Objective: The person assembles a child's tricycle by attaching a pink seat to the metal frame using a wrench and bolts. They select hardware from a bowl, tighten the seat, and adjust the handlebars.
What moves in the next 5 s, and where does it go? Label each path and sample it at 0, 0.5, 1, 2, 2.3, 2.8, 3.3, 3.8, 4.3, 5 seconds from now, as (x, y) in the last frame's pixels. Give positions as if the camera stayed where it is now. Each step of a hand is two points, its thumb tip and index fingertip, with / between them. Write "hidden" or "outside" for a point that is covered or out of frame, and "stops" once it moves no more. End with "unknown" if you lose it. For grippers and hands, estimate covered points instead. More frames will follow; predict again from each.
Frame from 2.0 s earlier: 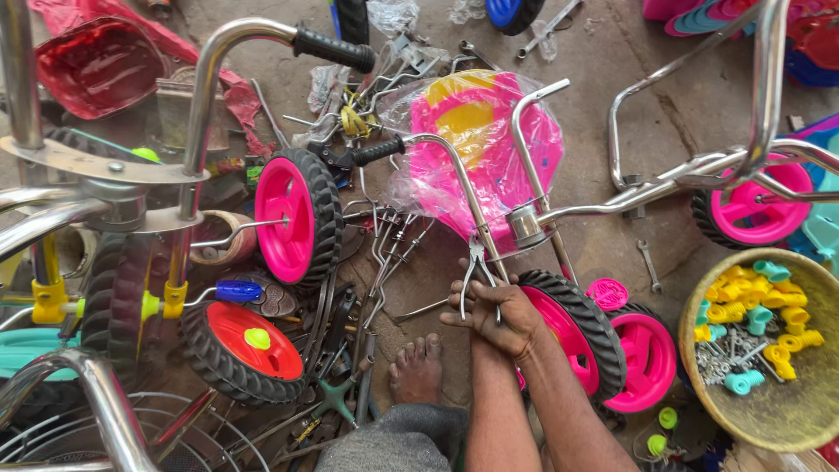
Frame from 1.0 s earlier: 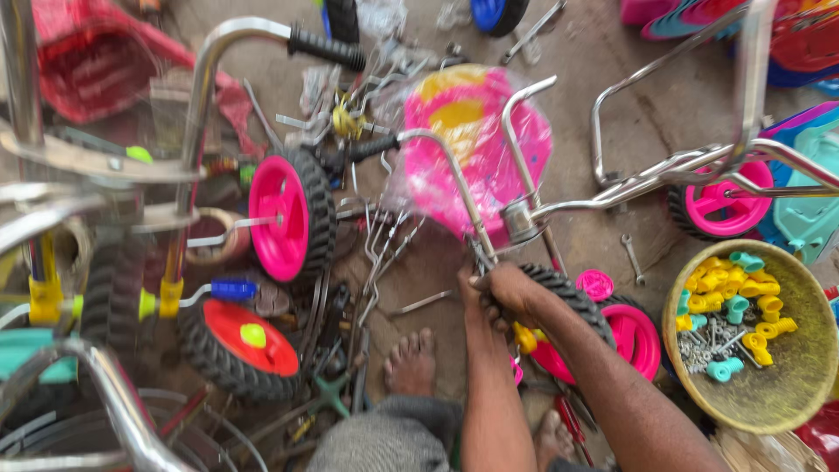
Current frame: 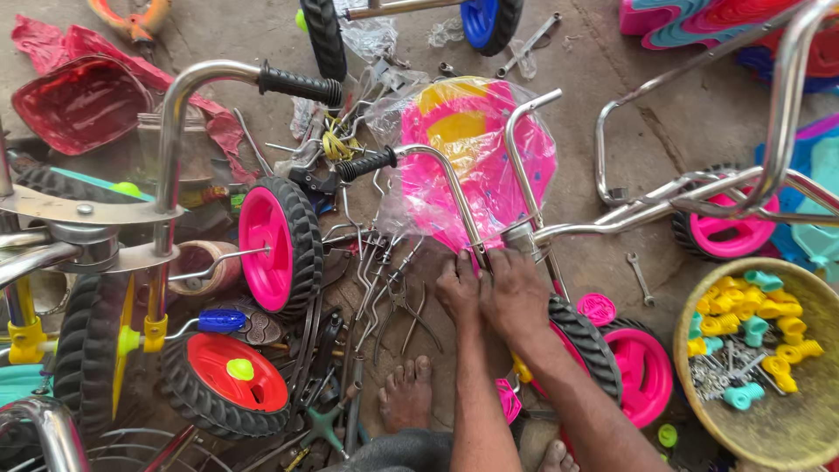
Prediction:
chrome tricycle frame with pink wheels: (603, 228) (596, 214) (593, 210) (606, 201) (610, 199) (603, 195) (608, 198) (598, 199) (591, 215) (592, 202)
pink and yellow plastic piece in clear wrap: (472, 160) (468, 155) (468, 144) (480, 139) (476, 143) (474, 146) (480, 145) (467, 155) (440, 179) (436, 166)
left hand: (464, 250)/(464, 260) (460, 248)/(463, 265) (460, 242)/(463, 260) (462, 249)/(459, 269) (463, 248)/(464, 263) (464, 246)/(465, 254) (464, 248)/(464, 258) (463, 252)/(468, 254) (459, 268)/(464, 260) (465, 256)/(475, 252)
right hand: (486, 270)/(492, 250) (490, 265)/(486, 243) (492, 262)/(487, 248) (492, 266)/(489, 246) (490, 269)/(488, 248) (496, 270)/(488, 245) (498, 267)/(491, 245) (495, 262)/(492, 239) (479, 278)/(471, 257) (484, 265)/(495, 247)

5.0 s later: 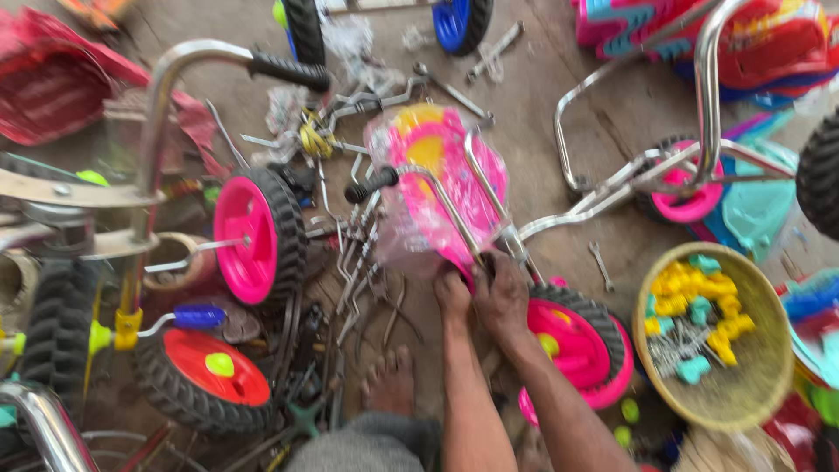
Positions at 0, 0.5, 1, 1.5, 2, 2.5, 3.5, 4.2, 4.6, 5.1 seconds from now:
chrome tricycle frame with pink wheels: (577, 218) (579, 230) (576, 229) (579, 232) (580, 226) (581, 229) (675, 239) (737, 351) (787, 402) (780, 390)
pink and yellow plastic piece in clear wrap: (435, 184) (445, 193) (444, 202) (450, 196) (446, 200) (451, 195) (568, 118) (706, 231) (754, 260) (743, 263)
left hand: (459, 269)/(468, 266) (455, 266)/(451, 270) (457, 269)/(455, 273) (455, 275)/(459, 263) (454, 271)/(461, 268) (460, 258)/(458, 265) (565, 235)/(548, 233) (592, 301)/(588, 296) (635, 348)/(632, 331) (637, 340)/(622, 323)
right hand: (481, 275)/(491, 258) (477, 273)/(486, 262) (477, 290)/(471, 272) (475, 279)/(470, 265) (477, 271)/(485, 257) (479, 267)/(488, 252) (554, 361)/(574, 338) (608, 364)/(627, 345) (611, 343)/(615, 332) (615, 347)/(618, 341)

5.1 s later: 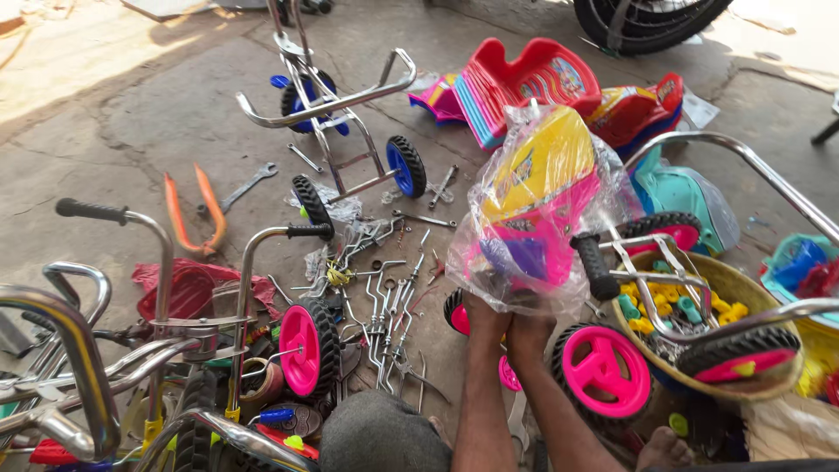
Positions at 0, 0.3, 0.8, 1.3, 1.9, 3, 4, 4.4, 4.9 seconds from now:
chrome tricycle frame with pink wheels: (616, 269) (617, 264) (617, 253) (611, 264) (599, 280) (599, 281) (590, 289) (573, 289) (548, 284)
pink and yellow plastic piece in clear wrap: (535, 210) (526, 215) (517, 199) (521, 196) (522, 207) (525, 207) (530, 220) (531, 211) (524, 207)
left hand: (509, 280)/(501, 277) (520, 294)/(507, 290) (507, 290)/(497, 281) (486, 284)/(475, 281) (495, 297)/(496, 290) (506, 300)/(507, 310) (497, 306)/(495, 301) (495, 304)/(496, 304) (490, 295)/(489, 294)
right hand: (515, 297)/(517, 294) (514, 303)/(510, 296) (516, 299)/(512, 291) (527, 294)/(521, 284) (499, 286)/(508, 270) (496, 297)/(507, 279) (520, 275)/(517, 262) (509, 277)/(507, 279) (486, 280)/(482, 281)

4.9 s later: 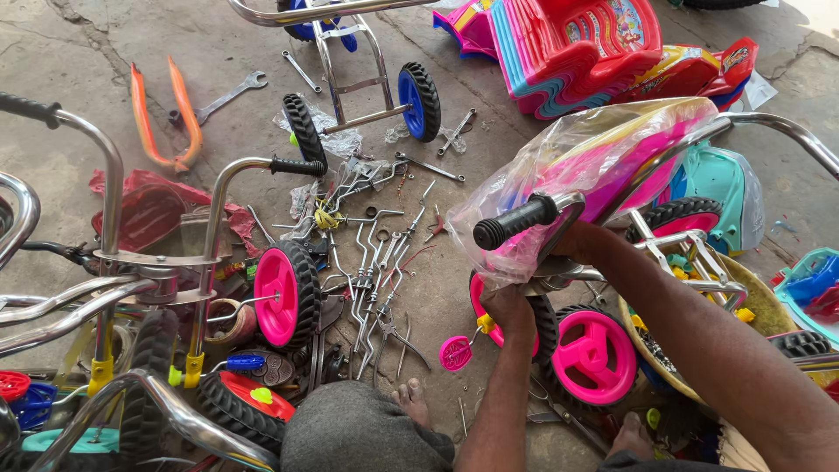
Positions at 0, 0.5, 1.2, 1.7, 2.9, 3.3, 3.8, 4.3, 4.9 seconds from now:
chrome tricycle frame with pink wheels: (590, 273) (631, 274) (634, 280) (638, 280) (664, 285) (651, 279) (664, 240) (613, 235) (632, 253)
pink and yellow plastic piece in clear wrap: (583, 177) (580, 171) (566, 173) (570, 176) (582, 198) (564, 204) (538, 168) (507, 188) (532, 186)
left hand: (516, 271)/(515, 268) (505, 270)/(517, 273) (498, 273)/(501, 264) (503, 254)/(509, 242) (527, 269)/(528, 253) (522, 259)/(518, 240) (506, 263)/(498, 245) stops
right hand: (518, 255)/(512, 253) (525, 231)/(525, 233) (528, 280)/(535, 259) (536, 269)/(544, 263) (555, 280)/(562, 270) (541, 279)/(551, 258) (557, 248)/(546, 241) (528, 240)/(511, 233) (548, 250)/(531, 241)

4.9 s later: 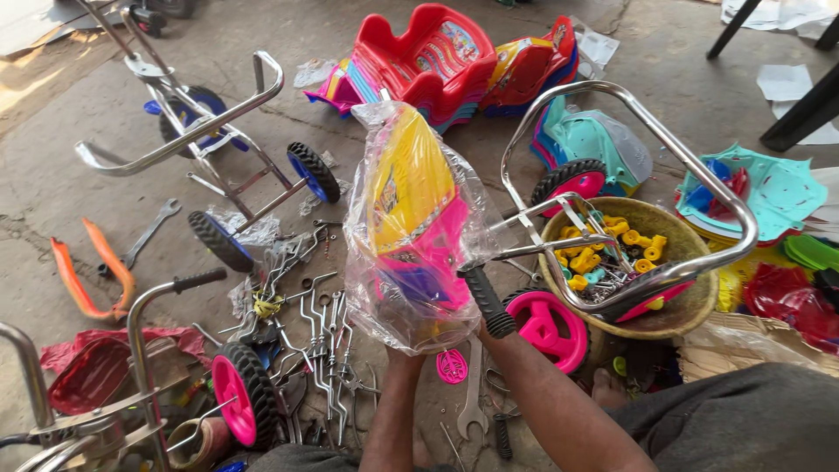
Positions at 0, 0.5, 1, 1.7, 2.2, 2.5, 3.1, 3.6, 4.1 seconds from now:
right hand: (450, 271)/(435, 268) (448, 269)/(431, 265) (454, 264)/(435, 261) (454, 262)/(431, 258) (456, 254)/(432, 248) (453, 257)/(426, 258) (451, 255)/(425, 255) (448, 259)/(426, 255) (444, 258)/(425, 254)

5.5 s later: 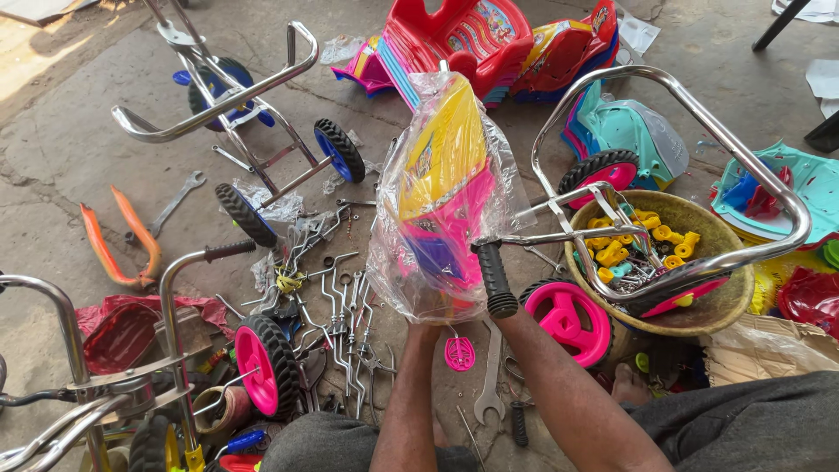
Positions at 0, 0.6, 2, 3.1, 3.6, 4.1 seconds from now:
pink and yellow plastic piece in clear wrap: (443, 194) (438, 194) (430, 206) (434, 192) (445, 185) (439, 185)
right hand: (473, 235)/(451, 233) (464, 240)/(442, 238) (467, 236)/(435, 240) (465, 237)/(441, 236) (468, 235)/(445, 237) (465, 242)/(440, 243)

